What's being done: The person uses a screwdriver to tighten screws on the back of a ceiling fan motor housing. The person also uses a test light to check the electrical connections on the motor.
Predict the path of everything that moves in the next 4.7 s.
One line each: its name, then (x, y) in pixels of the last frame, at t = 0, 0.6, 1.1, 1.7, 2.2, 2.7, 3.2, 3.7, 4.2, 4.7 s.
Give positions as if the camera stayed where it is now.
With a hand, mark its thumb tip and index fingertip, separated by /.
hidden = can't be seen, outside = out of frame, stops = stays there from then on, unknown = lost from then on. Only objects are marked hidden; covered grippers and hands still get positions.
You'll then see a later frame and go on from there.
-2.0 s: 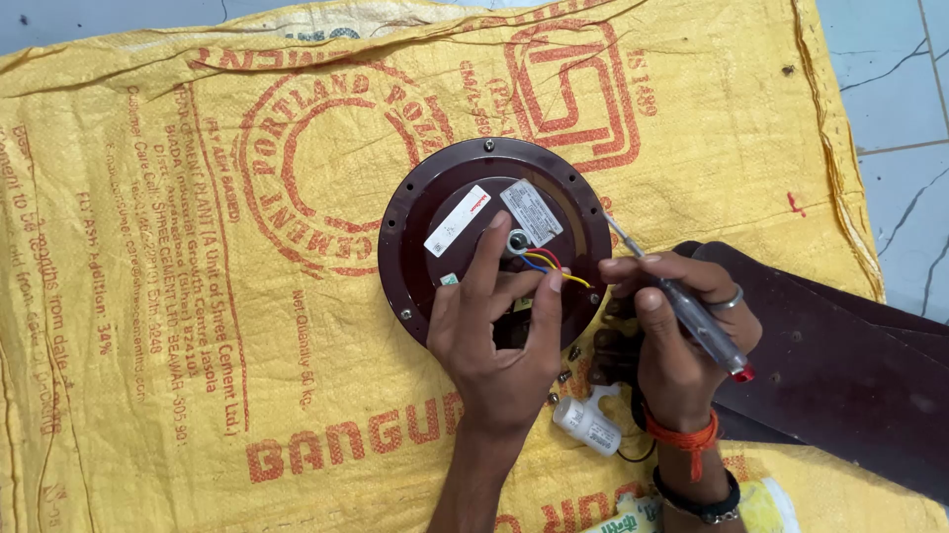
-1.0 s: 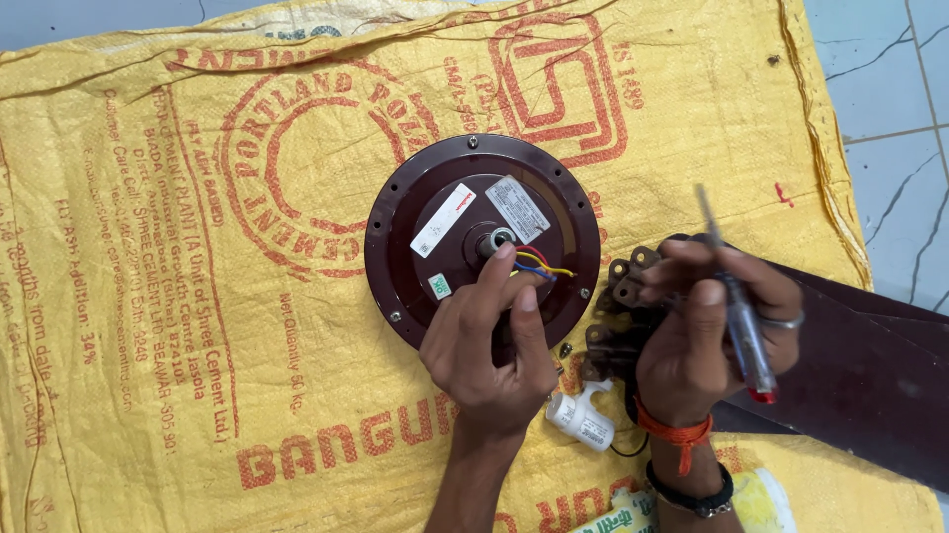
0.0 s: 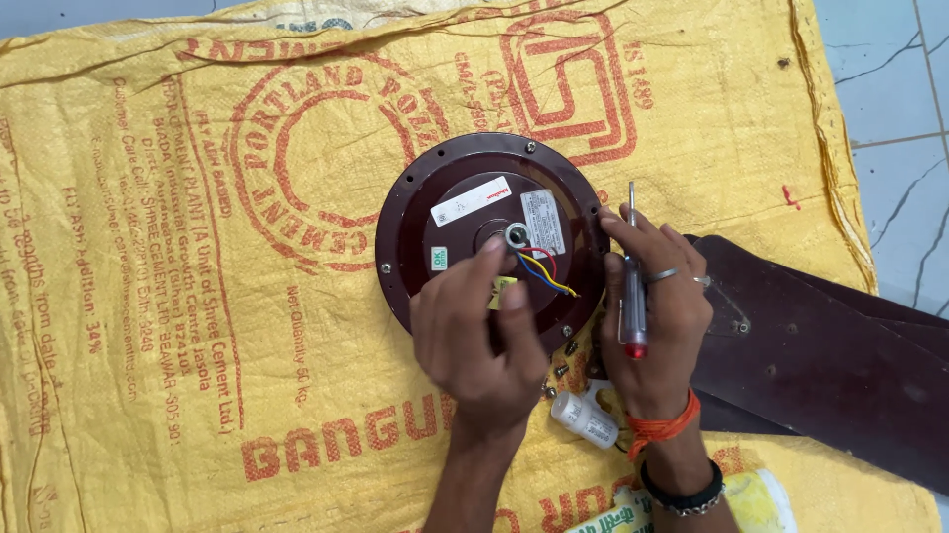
clear tester screwdriver with red cap: (632, 281) (628, 284) (701, 273) (677, 267) (686, 262) (697, 258) (671, 275) (660, 267) (658, 251) (662, 263)
round maroon fan motor housing: (492, 247) (491, 246) (482, 244) (485, 239) (491, 233) (493, 235) (490, 236) (483, 240) (497, 234) (501, 229)
maroon fan blade with metal bracket: (830, 352) (830, 352) (830, 352) (830, 352) (830, 352) (846, 342) (840, 336) (826, 335) (836, 327) (837, 316)
left hand: (512, 278)/(498, 246) (419, 301)/(433, 267) (539, 296)/(555, 261) (535, 286)/(551, 253) (565, 268)/(579, 238) (560, 272)/(581, 236) (611, 273)/(633, 221) (573, 265)/(593, 228) (568, 269)/(585, 237) (576, 271)/(591, 240)
right hand: (613, 254)/(613, 229) (604, 244)/(606, 229) (645, 238)/(640, 238) (619, 243)/(621, 255) (630, 250)/(629, 264) (673, 219)/(674, 211) (643, 234)/(651, 228) (634, 225)/(637, 220) (639, 207)/(643, 202) (638, 220)/(640, 207)

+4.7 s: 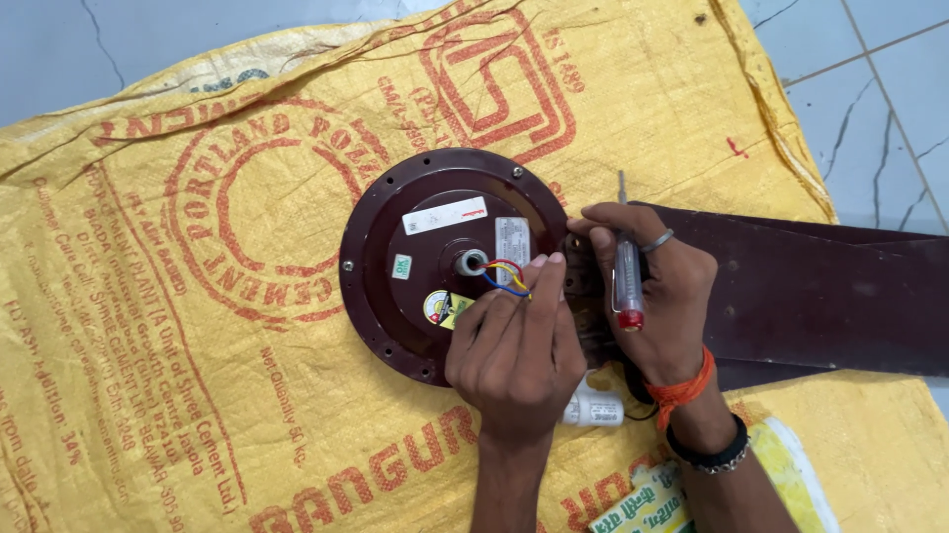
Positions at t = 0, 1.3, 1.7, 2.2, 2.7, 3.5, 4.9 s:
clear tester screwdriver with red cap: (626, 261) (660, 263) (614, 294) (612, 294) (611, 291) (612, 289) (657, 271)
maroon fan blade with metal bracket: (801, 293) (821, 302) (819, 299) (811, 296) (802, 268) (793, 269) (771, 275)
left hand: (544, 287)/(551, 255) (559, 285)/(570, 260) (564, 286)/(567, 261) (564, 284)/(569, 264) (559, 288)/(568, 264) (556, 287)/(569, 265) (522, 308)/(521, 287)
right hand: (594, 223)/(593, 209) (631, 241)/(622, 227) (595, 303)/(589, 239) (608, 301)/(591, 236) (611, 300)/(592, 239) (620, 293)/(596, 246) (609, 241)/(595, 233)

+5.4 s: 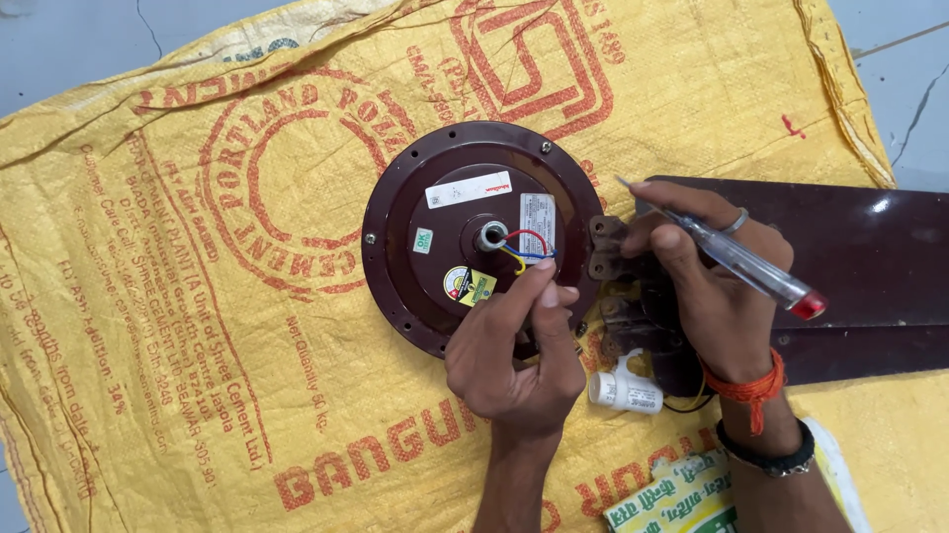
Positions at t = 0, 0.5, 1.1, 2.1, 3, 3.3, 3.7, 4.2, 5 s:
clear tester screwdriver with red cap: (727, 250) (689, 255) (466, 349) (400, 323) (400, 325) (400, 322) (400, 322) (400, 320) (413, 318)
maroon fan blade with metal bracket: (823, 255) (802, 267) stops
left hand: (546, 284)/(545, 262) (639, 293)/(604, 256) (483, 341)/(464, 313) (409, 336)/(403, 305) (410, 336)/(405, 308) (408, 335)/(405, 303) (411, 334)/(405, 303) (412, 331)/(403, 302) (432, 329)/(420, 303)
right hand: (654, 224)/(645, 190) (617, 267)/(630, 263) (565, 359)/(561, 327) (564, 399)/(552, 384) (557, 407)/(557, 395) (554, 412)/(546, 389) (546, 411)/(544, 393) (554, 415)/(543, 396) (605, 357)/(599, 341)

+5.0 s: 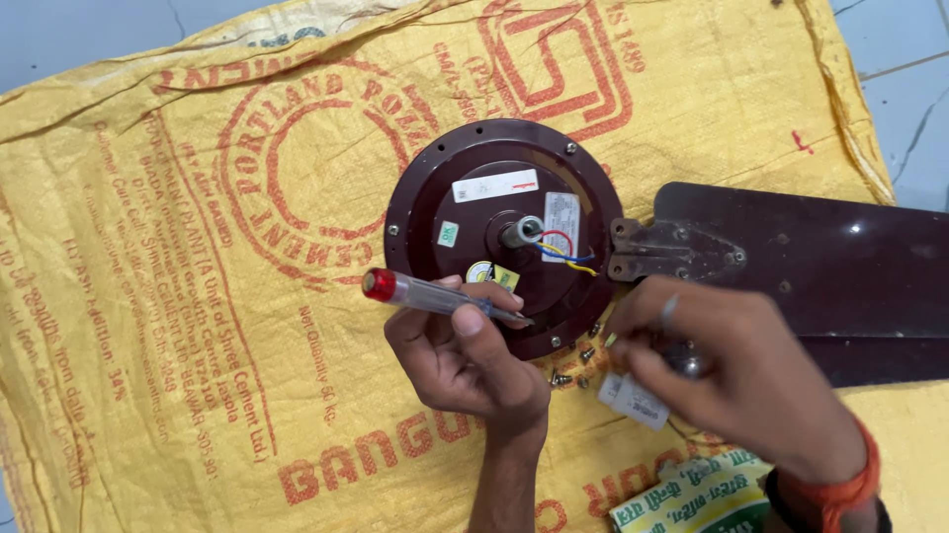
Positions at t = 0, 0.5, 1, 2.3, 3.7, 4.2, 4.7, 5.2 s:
clear tester screwdriver with red cap: (442, 299) (534, 295) (515, 281) (574, 247) (583, 252) (630, 265) (700, 253) (753, 190)
maroon fan blade with metal bracket: (824, 269) (824, 269) (878, 267) (874, 266) (880, 263) (874, 267) (881, 267) (853, 264)
small metal screw: (609, 341) (655, 217) (625, 220) hidden hidden (624, 221) stops
left hand: (462, 310)/(447, 285) (551, 306)/(518, 280) (537, 292)/(515, 273) (589, 257)/(557, 243) (595, 260)/(563, 243) (633, 259)/(617, 236) (650, 262)/(657, 237) (614, 294)/(632, 299)
right hand: (628, 348)/(622, 332) (670, 229)/(675, 202) (647, 230)/(636, 212) (636, 248)/(624, 216) (632, 224)/(638, 207) (663, 207)/(649, 190) (662, 268)/(673, 230) (751, 195)/(747, 167)

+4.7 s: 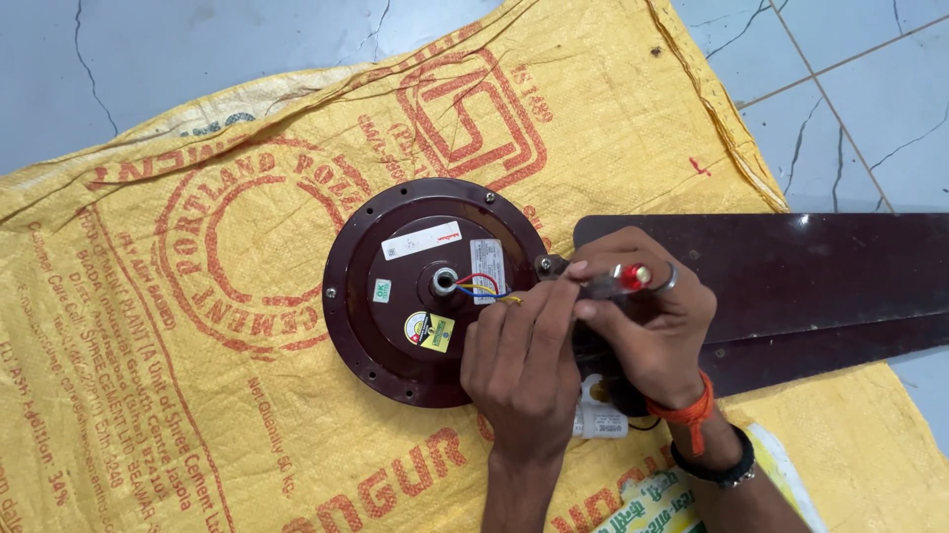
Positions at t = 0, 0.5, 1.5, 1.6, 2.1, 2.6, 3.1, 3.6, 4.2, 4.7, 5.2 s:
clear tester screwdriver with red cap: (605, 284) (643, 224) (627, 229) (629, 230) (661, 217) (649, 221) (609, 235) (606, 220) (589, 228) (600, 222) (604, 226)
left hand: (563, 298)/(563, 276) (539, 331)/(557, 333) (594, 408)/(629, 433) (588, 378)/(620, 405) (538, 301)/(529, 301) (559, 284)/(541, 271) (551, 279)/(539, 270) (549, 278)/(538, 266) (531, 282)/(535, 255) (535, 277)/(531, 243) (545, 281)/(523, 243)
right hand: (575, 301)/(580, 267) (641, 229)/(636, 205) (624, 234)/(620, 218) (626, 232)/(623, 208) (642, 221)/(664, 180) (616, 231)/(632, 199) (573, 237)/(592, 224) (574, 242)/(584, 199) (559, 244)/(579, 231) (559, 243)/(567, 238) (553, 243)/(562, 238)

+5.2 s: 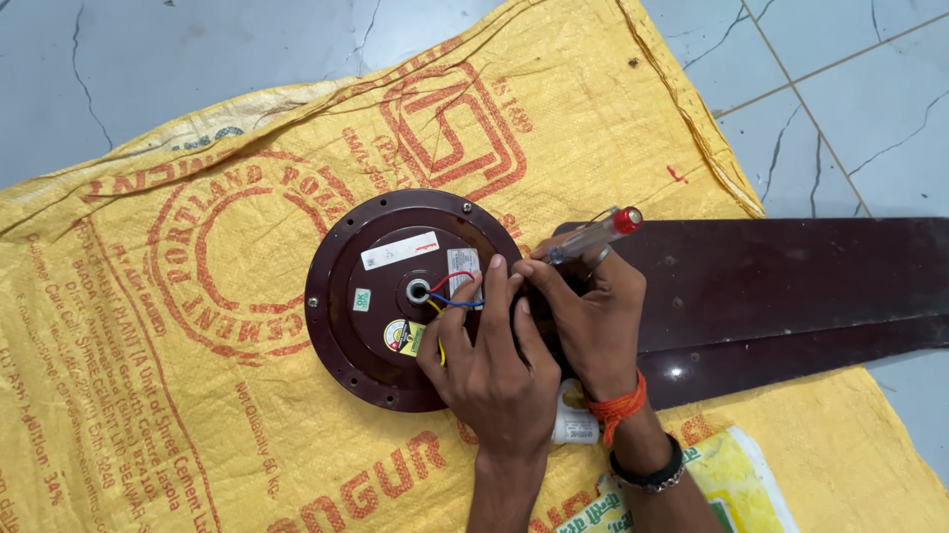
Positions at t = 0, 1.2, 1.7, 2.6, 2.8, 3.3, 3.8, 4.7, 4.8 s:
clear tester screwdriver with red cap: (578, 243) (596, 256) (598, 251) (569, 261) (575, 258) (596, 260) (581, 248) (598, 252) (596, 252)
left hand: (519, 297)/(496, 260) (517, 297)/(497, 260) (517, 300)/(505, 273) (535, 298)/(524, 276) (516, 307)/(521, 279) (517, 313)/(526, 302) stops
right hand: (529, 259)/(538, 254) (522, 266)/(538, 263) (525, 262)/(539, 260) (534, 275)/(542, 241) (541, 266)/(547, 242) (541, 261)/(572, 248) (546, 260)/(550, 222) (553, 258)/(563, 244) (552, 260)/(562, 245)

